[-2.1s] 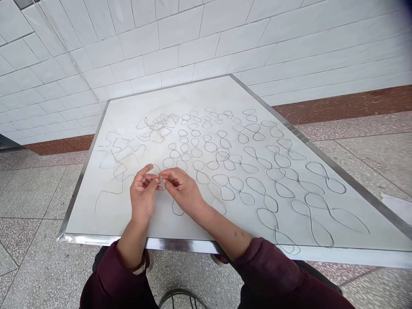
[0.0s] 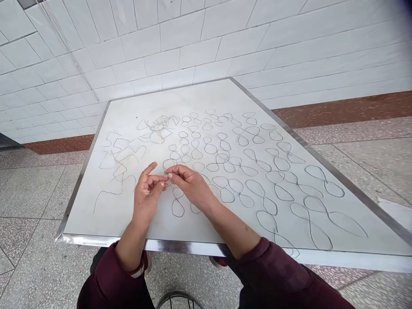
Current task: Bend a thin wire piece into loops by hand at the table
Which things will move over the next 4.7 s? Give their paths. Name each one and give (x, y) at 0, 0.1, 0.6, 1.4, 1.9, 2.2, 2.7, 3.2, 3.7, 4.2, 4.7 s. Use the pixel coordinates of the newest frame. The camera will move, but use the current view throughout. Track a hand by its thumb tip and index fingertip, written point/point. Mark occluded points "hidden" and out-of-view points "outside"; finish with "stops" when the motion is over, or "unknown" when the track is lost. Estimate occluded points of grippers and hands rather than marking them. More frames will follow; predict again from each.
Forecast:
left hand: (164, 180)/(155, 164) (164, 180)/(157, 163) (164, 182)/(157, 163) (163, 180)/(160, 169) (164, 180)/(158, 168) (162, 179)/(157, 170) (165, 180)/(160, 168) (167, 182)/(158, 166) (169, 186)/(161, 167) (170, 189)/(166, 171) (168, 189)/(165, 170)
right hand: (168, 174)/(166, 174) (169, 174)/(166, 174) (170, 173)/(168, 177) (167, 174)/(163, 175) (164, 180)/(164, 174) (164, 182)/(163, 173) (170, 174)/(167, 174) (167, 176)/(165, 175) (167, 179)/(165, 178) (169, 178)/(170, 179) (173, 175)/(174, 176)

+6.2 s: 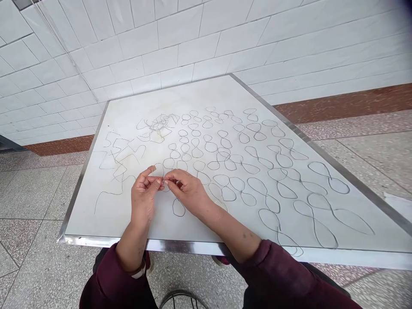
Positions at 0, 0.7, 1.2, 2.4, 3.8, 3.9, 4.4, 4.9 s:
left hand: (161, 179)/(155, 168) (161, 179)/(155, 168) (166, 181)/(158, 167) (155, 175)/(146, 165) (156, 179)/(148, 169) (156, 179)/(147, 169) (160, 179)/(152, 167) (159, 179)/(150, 166)
right hand: (168, 182)/(164, 184) (168, 180)/(164, 181) (174, 177)/(169, 183) (159, 189)/(158, 186) (165, 188)/(155, 186) (165, 189)/(155, 187) (164, 181)/(163, 185) (167, 181)/(165, 183)

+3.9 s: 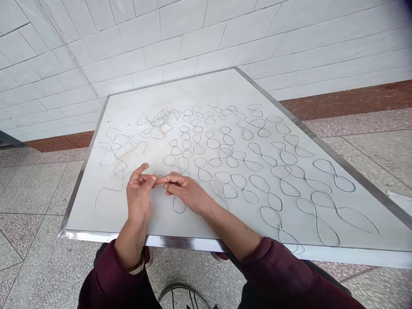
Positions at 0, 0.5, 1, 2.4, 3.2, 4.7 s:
thin dark wire piece: (156, 178) (159, 175) (160, 175) (158, 178) (160, 177) (167, 176)
left hand: (156, 175)/(147, 165) (160, 175)/(152, 163) (159, 175)/(150, 162) (158, 176)/(152, 166) (160, 175)/(153, 168) (164, 176)/(156, 163)
right hand: (165, 185)/(155, 183) (164, 178)/(163, 182) (167, 177)/(165, 180) (166, 181)/(160, 182) (168, 180)/(163, 181) (170, 172)/(167, 173)

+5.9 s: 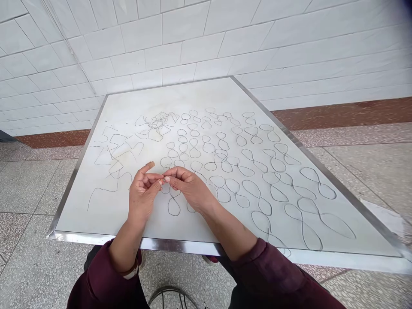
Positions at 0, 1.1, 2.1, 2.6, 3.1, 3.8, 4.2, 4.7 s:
left hand: (162, 179)/(154, 164) (163, 178)/(162, 167) (165, 182)/(166, 171) (161, 181)/(162, 170) (163, 180)/(161, 169) (164, 181)/(159, 168) (159, 178)/(154, 168) (159, 177)/(151, 165)

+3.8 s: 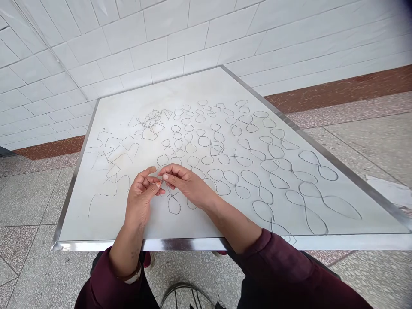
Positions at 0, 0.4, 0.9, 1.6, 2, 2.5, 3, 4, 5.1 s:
left hand: (160, 181)/(156, 169) (155, 179)/(150, 169) (155, 178)/(147, 167) (154, 178)/(141, 165) (162, 181)/(142, 163) (157, 181)/(142, 164) (160, 182)/(144, 164) (158, 180)/(145, 163) (157, 183)/(148, 167)
right hand: (163, 174)/(160, 176) (162, 175)/(165, 170) (159, 180)/(160, 181) (160, 178)/(158, 176) (161, 177)/(161, 175) (161, 179)/(160, 175) (161, 179)/(161, 174) (161, 177)/(161, 180) (166, 180)/(160, 184)

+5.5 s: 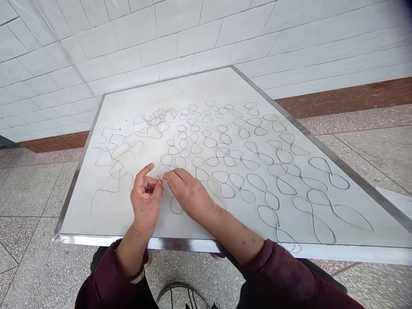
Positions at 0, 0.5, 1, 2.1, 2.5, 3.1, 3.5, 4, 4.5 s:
thin dark wire piece: (162, 179) (164, 180) (166, 182) (166, 180) (164, 180) (156, 177) (148, 161) (156, 150) (157, 151)
left hand: (161, 182)/(152, 165) (166, 182)/(152, 163) (168, 186)/(159, 165) (163, 180)/(154, 165) (162, 179)/(151, 166) (153, 175)/(146, 165) (146, 162)/(142, 153) (154, 152)/(152, 145) (154, 151)/(154, 146)
right hand: (171, 180)/(165, 185) (165, 178)/(166, 172) (167, 179)/(166, 179) (168, 172)/(166, 174) (167, 170)/(166, 174) (167, 174)/(166, 173) (164, 188)/(161, 190) (175, 191)/(172, 195) (171, 192)/(168, 195)

